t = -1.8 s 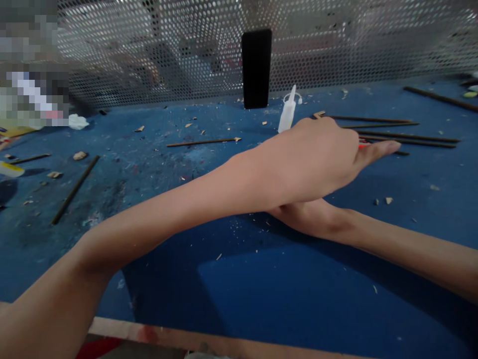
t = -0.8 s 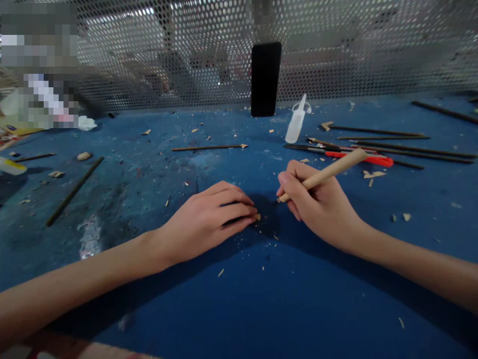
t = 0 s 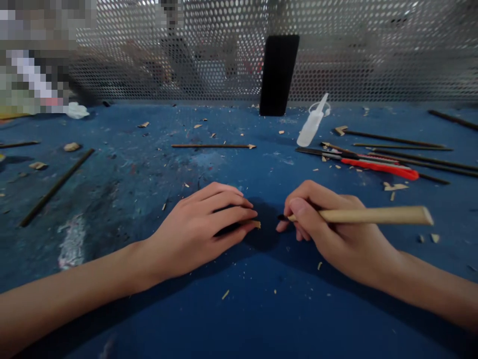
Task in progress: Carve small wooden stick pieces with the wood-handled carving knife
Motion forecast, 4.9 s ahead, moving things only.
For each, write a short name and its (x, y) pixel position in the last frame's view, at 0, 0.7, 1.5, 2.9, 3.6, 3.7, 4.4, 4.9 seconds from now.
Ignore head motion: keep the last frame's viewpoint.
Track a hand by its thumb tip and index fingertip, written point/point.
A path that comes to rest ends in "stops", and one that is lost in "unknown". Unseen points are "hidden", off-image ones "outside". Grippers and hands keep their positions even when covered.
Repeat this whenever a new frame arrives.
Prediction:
wood-handled carving knife: (347, 216) (364, 193) (432, 187) (387, 243) (374, 254) (378, 257) (386, 273) (376, 275)
small L-shaped wooden piece: (257, 224) (259, 232) (263, 244) (295, 236) (304, 244) (314, 256) (295, 254) (293, 231)
left hand: (252, 225)/(258, 218) (281, 268)/(286, 257) (253, 243)/(262, 237) (280, 235)/(300, 235) (285, 280)/(296, 246) (280, 279)/(299, 251) (279, 280)/(289, 270) (289, 265)/(291, 248)
right hand: (290, 205)/(293, 222) (312, 176)/(311, 204) (366, 159)/(351, 146) (324, 227)/(333, 246) (314, 236)/(319, 246) (313, 238)/(317, 247) (316, 236)/(318, 232) (314, 243)/(322, 248)

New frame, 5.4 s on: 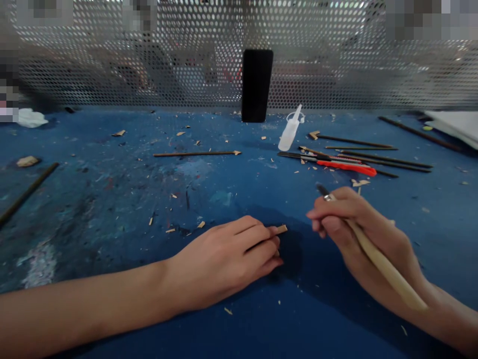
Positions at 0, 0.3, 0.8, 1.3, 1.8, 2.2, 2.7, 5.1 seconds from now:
wood-handled carving knife: (366, 245) (370, 246) (360, 241) (373, 237) (352, 247) (349, 245) (341, 246) (341, 244)
right hand: (313, 222)/(308, 220) (305, 228)/(331, 231) (306, 227)/(325, 224) (327, 209)/(323, 194) (304, 232)/(309, 235) (302, 231)/(309, 238) (298, 234)/(304, 238) (296, 238)/(308, 240)

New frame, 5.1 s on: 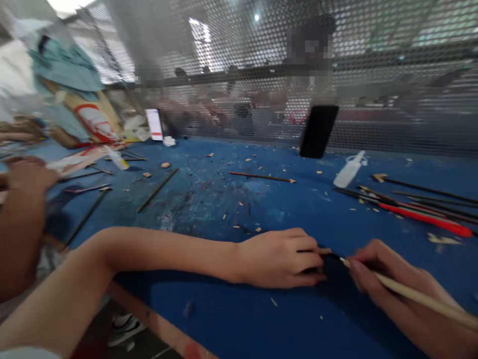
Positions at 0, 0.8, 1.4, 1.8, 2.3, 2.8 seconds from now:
wood-handled carving knife: (396, 287) (395, 296) (406, 288) (404, 288) (396, 300) (392, 309)
left hand: (330, 283)/(321, 268) (325, 278)/(321, 270) (324, 277)/(322, 269) (321, 276)/(322, 268) stops
right hand: (345, 266)/(358, 275) (349, 264)/(359, 277) (351, 257)/(364, 274) (347, 259)/(362, 277) (343, 263)/(351, 277) (341, 269)/(348, 283)

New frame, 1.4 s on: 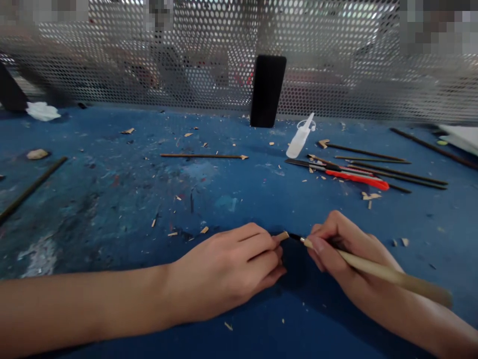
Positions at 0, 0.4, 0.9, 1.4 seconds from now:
wood-handled carving knife: (362, 264) (361, 265) (356, 285) (351, 293)
right hand: (309, 240)/(321, 254) (305, 243)/(319, 257) (301, 249)/(310, 264) (300, 255)/(306, 269)

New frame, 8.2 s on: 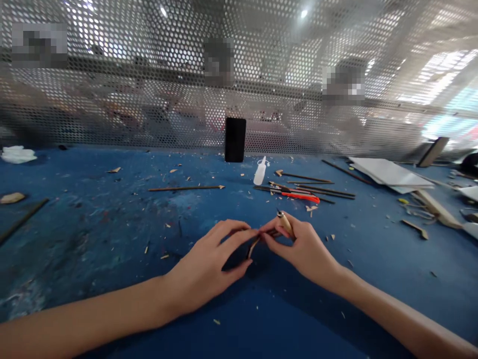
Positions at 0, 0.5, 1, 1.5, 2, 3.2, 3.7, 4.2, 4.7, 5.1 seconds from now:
wood-handled carving knife: (286, 223) (284, 220) (296, 213) (267, 212) (287, 230) (284, 223) (282, 226) (271, 226) (277, 221) (274, 224)
small L-shaped wooden piece: (252, 246) (253, 239) (250, 235) (244, 239) (249, 241) (251, 244) stops
left hand: (246, 257)/(259, 235) (249, 253)/(250, 253) (246, 243)/(246, 241) (243, 244)/(249, 229) (245, 255)/(253, 245) (243, 255)/(255, 248) stops
right hand: (264, 235)/(262, 233) (266, 239)/(263, 235) (274, 220)/(283, 230) (274, 222)/(259, 217) (269, 222)/(271, 234) (267, 223)/(274, 237) (261, 227)/(274, 249) (252, 232)/(268, 244) (258, 223)/(269, 241) (253, 229)/(268, 242)

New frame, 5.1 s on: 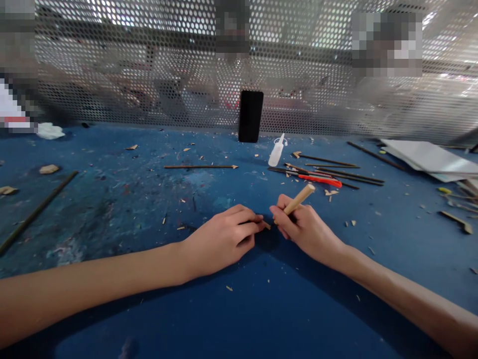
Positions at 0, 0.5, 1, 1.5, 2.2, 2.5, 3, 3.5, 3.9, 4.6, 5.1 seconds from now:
wood-handled carving knife: (293, 205) (301, 196) (297, 204) (286, 196) (303, 215) (299, 220) (300, 220) (300, 221) (293, 221) (305, 226) (294, 213)
small L-shaped wooden piece: (266, 225) (268, 224) (267, 224) (267, 224) (260, 232) (260, 234) (260, 234) (260, 234) (259, 234) stops
left hand: (256, 232)/(267, 229) (256, 231)/(265, 232) (257, 230)/(265, 231) (255, 229)/(265, 231) (252, 229)/(259, 225) (256, 231)/(260, 229) (255, 231)/(259, 230) (254, 231)/(258, 230) (253, 231)/(258, 228) (253, 232)/(257, 229) (254, 234)/(253, 230)
right hand: (269, 209)/(285, 223) (282, 194)/(288, 215) (273, 205)/(288, 224) (269, 201)/(281, 220) (277, 220)/(278, 223) (274, 230)/(281, 231) (273, 227)/(281, 232) (273, 229)/(281, 233) (272, 234)/(278, 237) (276, 214)/(288, 230) (270, 205)/(282, 224)

